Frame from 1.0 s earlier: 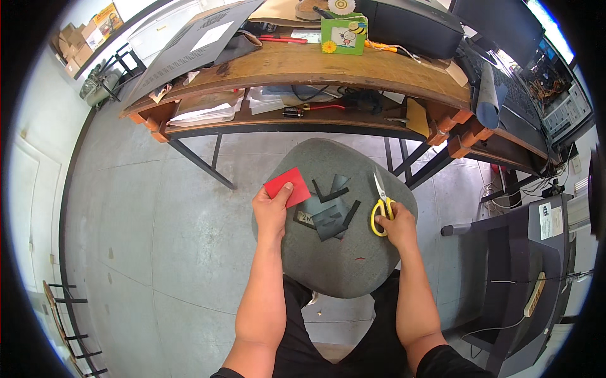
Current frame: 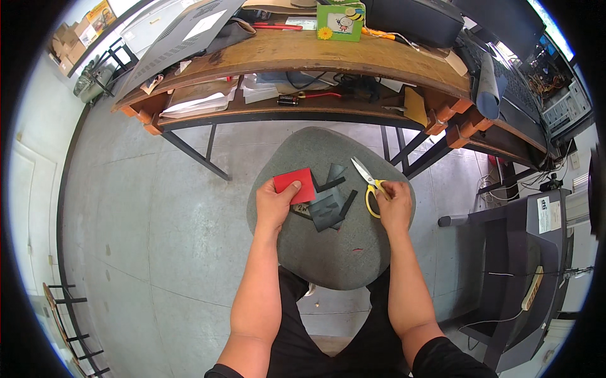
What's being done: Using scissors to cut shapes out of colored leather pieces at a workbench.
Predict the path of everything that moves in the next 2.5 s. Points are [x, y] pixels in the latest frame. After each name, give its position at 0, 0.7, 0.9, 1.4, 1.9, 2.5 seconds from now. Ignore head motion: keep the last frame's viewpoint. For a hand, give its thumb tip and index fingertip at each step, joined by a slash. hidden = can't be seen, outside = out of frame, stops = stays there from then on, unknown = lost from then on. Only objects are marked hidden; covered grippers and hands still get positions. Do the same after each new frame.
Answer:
red leather square: [294, 186] [291, 184] [292, 186] [330, 200] [344, 208] [344, 242]
black leather square: [325, 213] [333, 213] [340, 204] [353, 207] [346, 207] hidden
left hand: [297, 182]/[295, 179] [294, 180]/[290, 177] [296, 181]/[293, 178] [328, 195]/[326, 191] [337, 203]/[333, 185] [306, 204]/[291, 186]
right hand: [379, 193]/[384, 185] [341, 212]/[346, 197] [352, 200]/[354, 196] [354, 192]/[351, 189] [346, 205]/[347, 192] [350, 239]/[347, 225]

